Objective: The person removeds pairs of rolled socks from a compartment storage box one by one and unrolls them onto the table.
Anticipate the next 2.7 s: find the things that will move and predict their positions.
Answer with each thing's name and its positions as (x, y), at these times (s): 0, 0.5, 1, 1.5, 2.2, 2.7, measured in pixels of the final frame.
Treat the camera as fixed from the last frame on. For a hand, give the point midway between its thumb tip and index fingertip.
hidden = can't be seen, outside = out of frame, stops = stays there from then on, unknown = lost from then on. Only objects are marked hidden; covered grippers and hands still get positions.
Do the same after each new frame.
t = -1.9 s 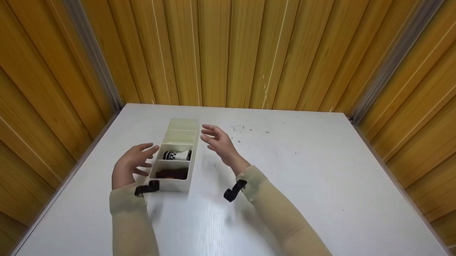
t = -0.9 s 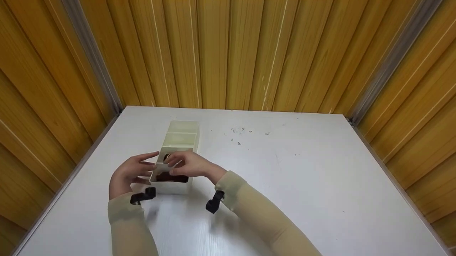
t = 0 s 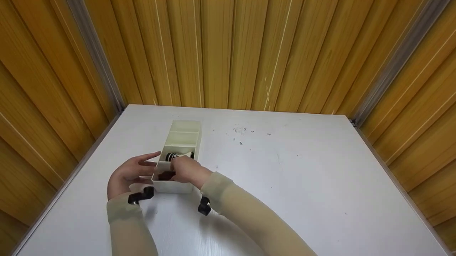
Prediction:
maroon sock with orange stripe: (166, 176) (166, 175) (166, 174) (165, 173) (166, 171) (173, 164)
maroon sock with orange stripe: (166, 176) (166, 175) (166, 174) (165, 173) (166, 171) (171, 162)

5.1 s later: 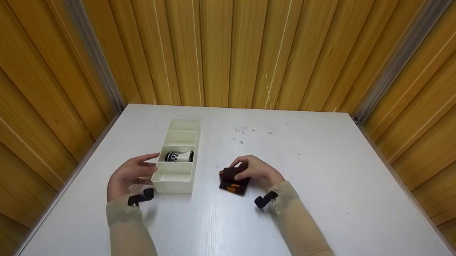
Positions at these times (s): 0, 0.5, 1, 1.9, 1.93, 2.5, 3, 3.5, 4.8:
maroon sock with orange stripe: (233, 181) (233, 180) (239, 176) (234, 175) (234, 175) (234, 173) (235, 170) stops
maroon sock with orange stripe: (232, 176) (232, 175) (235, 169) (232, 171) (232, 171) (231, 166) (231, 161) (230, 159) hidden
left hand: (164, 164) (178, 135) (239, 189) (246, 200) stops
right hand: (237, 176) (237, 175) (237, 172) (239, 176) (239, 175) (238, 166) (239, 156) (239, 160) (240, 151)

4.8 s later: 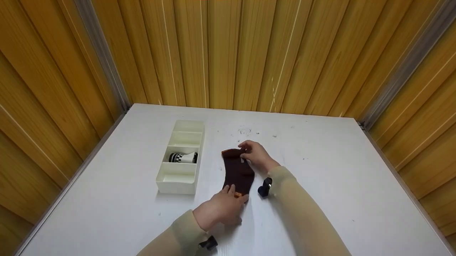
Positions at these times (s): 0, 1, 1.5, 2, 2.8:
left hand: (250, 211) (249, 212) (249, 212) (245, 212) (241, 196)

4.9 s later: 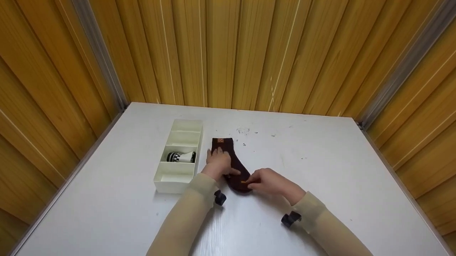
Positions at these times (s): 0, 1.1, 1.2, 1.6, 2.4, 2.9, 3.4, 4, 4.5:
left hand: (236, 164) (235, 164) (235, 165) (235, 174) (234, 178) (234, 179) (237, 189) (234, 180) (236, 174)
right hand: (252, 188) (240, 192) (240, 192) (241, 190) (246, 146) (243, 144) (239, 146) (241, 146) (243, 144)

